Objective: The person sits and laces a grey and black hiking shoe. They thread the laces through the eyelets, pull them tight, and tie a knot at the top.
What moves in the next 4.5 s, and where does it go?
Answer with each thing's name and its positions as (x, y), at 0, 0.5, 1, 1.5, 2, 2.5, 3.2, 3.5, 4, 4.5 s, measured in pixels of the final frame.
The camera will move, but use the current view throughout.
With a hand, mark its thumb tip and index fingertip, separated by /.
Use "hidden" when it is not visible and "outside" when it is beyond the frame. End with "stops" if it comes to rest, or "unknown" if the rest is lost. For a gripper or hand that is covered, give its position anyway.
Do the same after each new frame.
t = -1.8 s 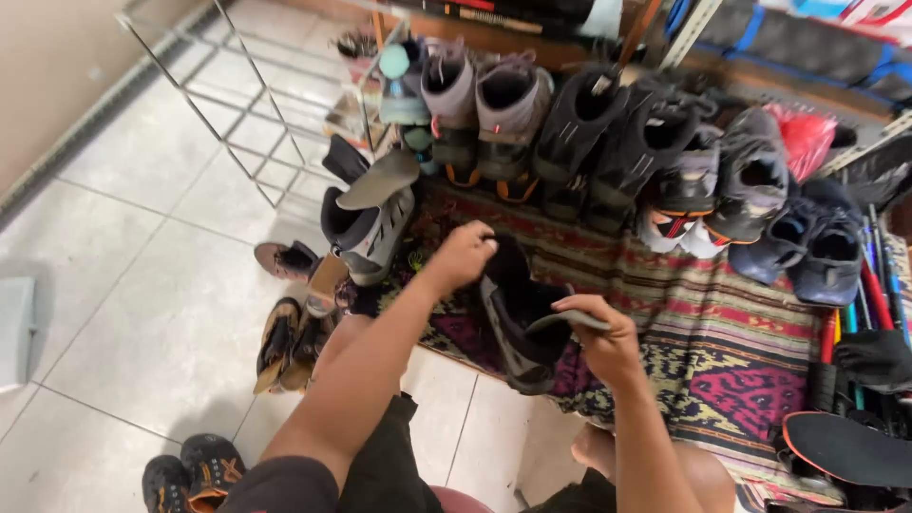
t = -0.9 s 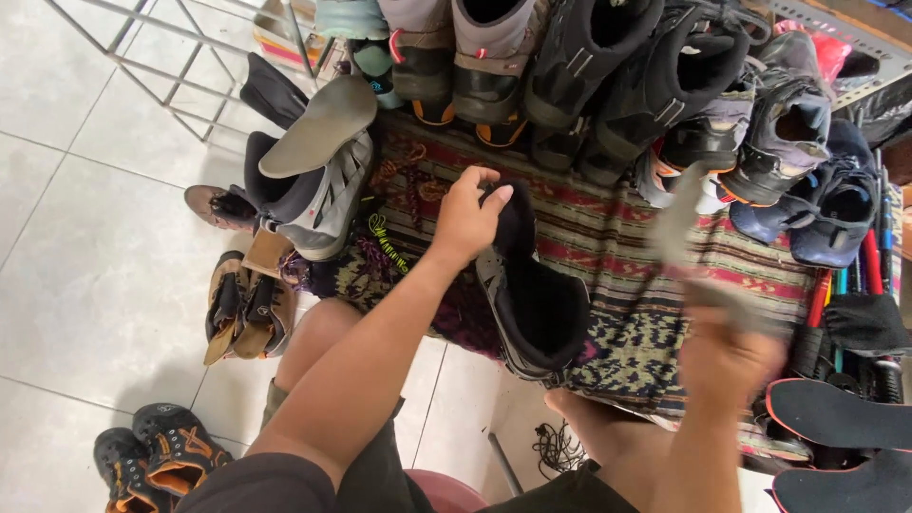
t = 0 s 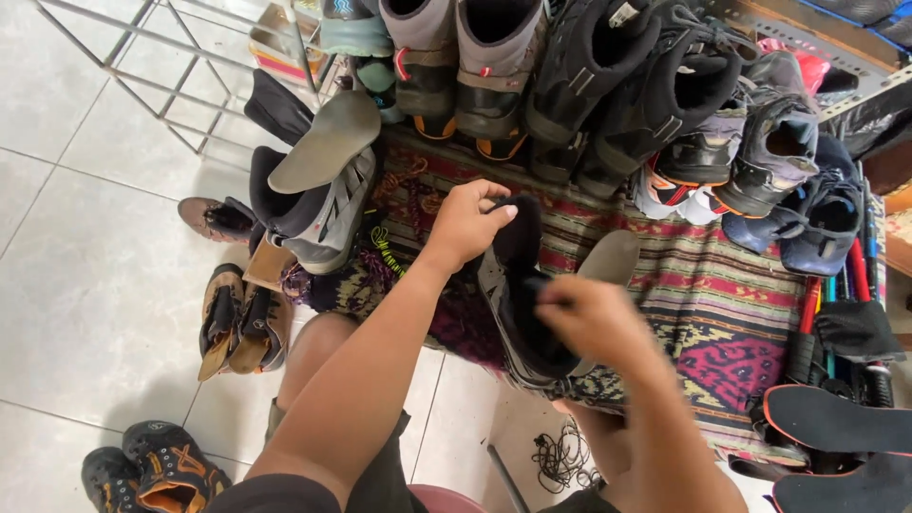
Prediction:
grey and black hiking shoe: (524, 306) (529, 306) (540, 305) (540, 314) (537, 308) (536, 314) (581, 318) (585, 333) (569, 334) (557, 320)
grey insole: (607, 271) (607, 271) (610, 279) (610, 318) hidden hidden hidden hidden hidden hidden
black shoelace: (539, 288) (595, 282) (637, 277) (637, 292) stops
left hand: (507, 210)/(506, 194) (497, 212)/(490, 194) (508, 214)/(499, 197) (519, 213)/(512, 195) (538, 216)/(533, 197) (548, 213)/(541, 207) (576, 282)/(570, 261) (586, 292)/(580, 268) (566, 276)/(566, 297) (549, 254)/(551, 289)
right hand: (552, 320)/(548, 310) (610, 329)/(611, 285) (590, 297)/(613, 288) (599, 348)/(593, 330) (552, 327)/(561, 335) (536, 315)/(538, 306) (591, 349)/(588, 340) (586, 348)/(580, 335) (584, 350)/(572, 334) unknown

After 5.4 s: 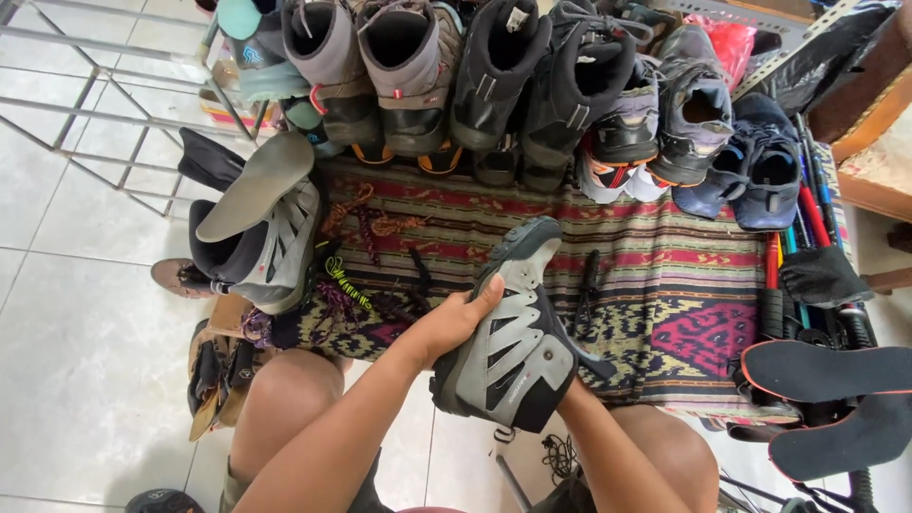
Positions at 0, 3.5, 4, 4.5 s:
grey and black hiking shoe: (510, 335) (504, 353) (505, 355) (498, 313)
left hand: (512, 276)/(501, 300) (505, 283)/(490, 325) (501, 293)/(501, 317) (463, 261)/(488, 292)

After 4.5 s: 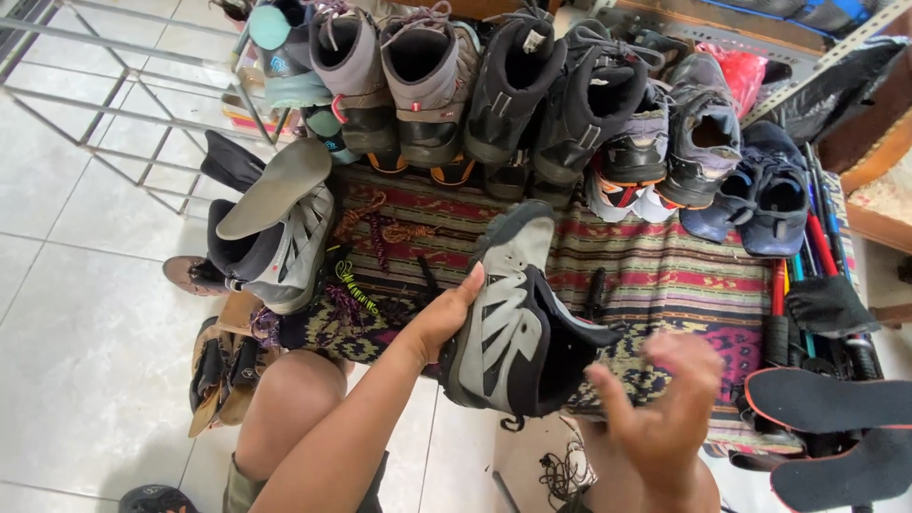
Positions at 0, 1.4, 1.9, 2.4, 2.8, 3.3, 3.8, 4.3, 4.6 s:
black shoelace: (596, 294) (555, 267) (503, 271) (564, 272) (564, 269) (539, 272) (544, 299) stops
left hand: (479, 268)/(500, 301) (565, 251)/(557, 246) (484, 227)/(487, 225) (505, 244)/(492, 207) (532, 273)/(533, 278) (524, 263)/(529, 268) (539, 289)/(544, 299) (535, 280)/(536, 285) (534, 285)/(527, 289)
right hand: (581, 375)/(613, 352) (572, 281)/(567, 267) (535, 318)/(549, 315) (555, 284)/(568, 257) (618, 263)/(626, 255) (547, 300)/(554, 272) (554, 295)/(557, 292) (543, 299)/(543, 291) (541, 298)/(541, 292)

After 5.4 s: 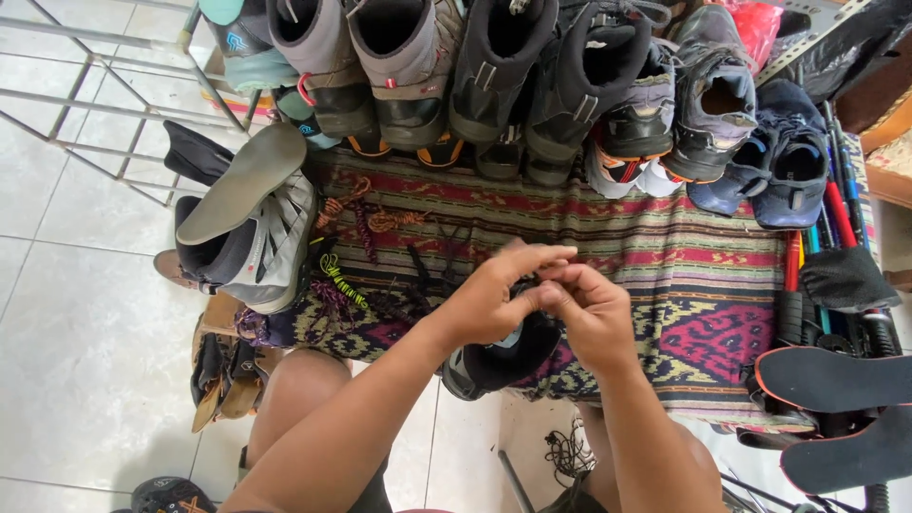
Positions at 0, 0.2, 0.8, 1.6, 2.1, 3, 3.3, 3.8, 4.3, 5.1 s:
grey and black hiking shoe: (502, 351) (502, 351) (502, 351) (502, 351) (502, 351) (502, 351) (502, 351) (502, 351) (502, 351) (508, 310)
black shoelace: (542, 281) (553, 276) (541, 275) (524, 274) (535, 239) (610, 274) (555, 267) (623, 290) (604, 295) (620, 301)
left hand: (556, 287)/(565, 251) (542, 271)/(543, 273) (543, 268)/(533, 281) (521, 267)/(516, 280) (471, 230)/(479, 229) (487, 234)/(490, 235) (526, 260)/(522, 270) (535, 265)/(532, 271) (510, 253)/(509, 257) (476, 286)/(488, 288)
right hand: (547, 283)/(546, 271) (577, 265)/(577, 265) (535, 283)/(556, 236) (545, 278)/(545, 242) (606, 256)/(599, 266) (680, 261)/(690, 252) (562, 279)/(558, 267) (551, 274)/(549, 252) (600, 264)/(608, 242) (576, 278)/(572, 271)

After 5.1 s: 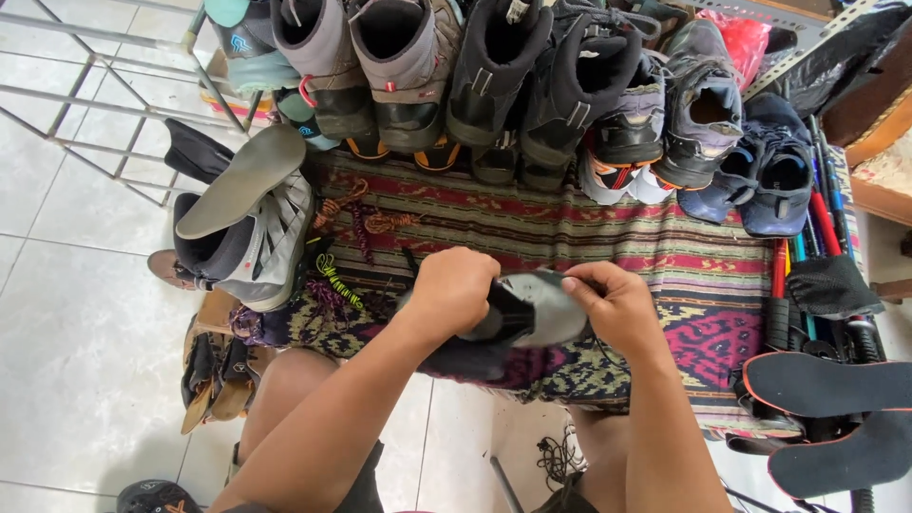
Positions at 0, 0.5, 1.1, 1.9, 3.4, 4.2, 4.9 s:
grey and black hiking shoe: (502, 309) (474, 321) (477, 319) (460, 310) (477, 326) (467, 306) (467, 306)
black shoelace: (611, 307) (620, 310) (619, 315) (613, 319) (623, 315) (621, 301) (572, 298)
left hand: (472, 291)/(483, 293) (496, 296)/(499, 292) (505, 291)/(501, 291) (507, 307)/(499, 315) (491, 273)/(491, 282) (463, 205)/(472, 175) (571, 306)/(576, 285)
right hand: (569, 285)/(565, 278) (533, 309)/(533, 303) (529, 313)/(527, 312) (513, 314)/(517, 317) (526, 299)/(523, 294) (534, 305)/(527, 295) (579, 308)/(569, 308)

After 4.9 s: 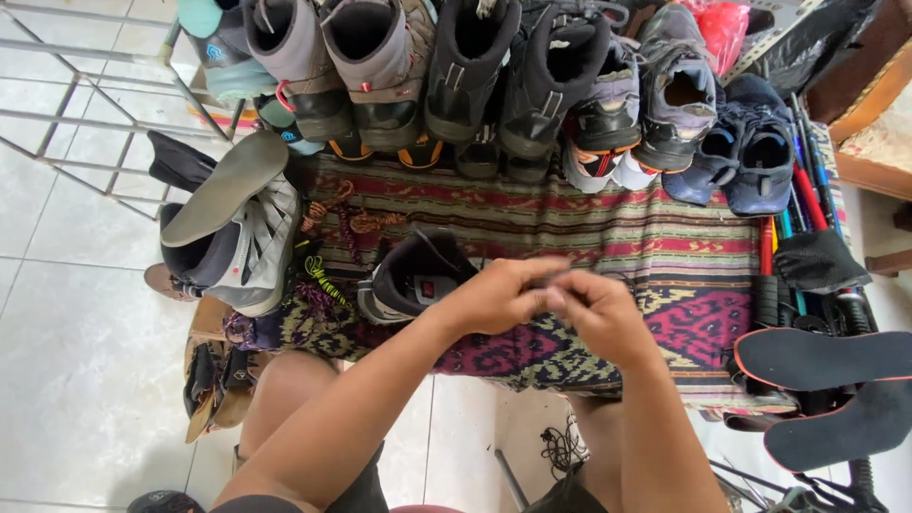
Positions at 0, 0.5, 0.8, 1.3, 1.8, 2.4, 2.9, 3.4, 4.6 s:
grey and black hiking shoe: (432, 279) (432, 279) (432, 279) (432, 279) (432, 279) (437, 277) (437, 279) (438, 282) (414, 287)
black shoelace: (553, 282) (576, 237) (547, 291) (579, 272) (583, 272) (578, 267) (578, 265) (579, 267) (470, 273)
left hand: (550, 289)/(555, 269) (566, 289)/(559, 277) (485, 269)/(485, 276) (512, 289)/(515, 292) (503, 287)/(514, 274) (466, 286)/(487, 290) (469, 293)/(485, 293) (474, 293)/(481, 298) (353, 229)/(364, 219)
right hand: (560, 292)/(551, 293) (595, 246)/(577, 254) (674, 280)/(674, 256) (530, 290)/(522, 269) (516, 309)/(518, 286) (500, 306)/(495, 304) (498, 309)/(494, 311) (492, 312)/(493, 313) (478, 318)/(487, 294)

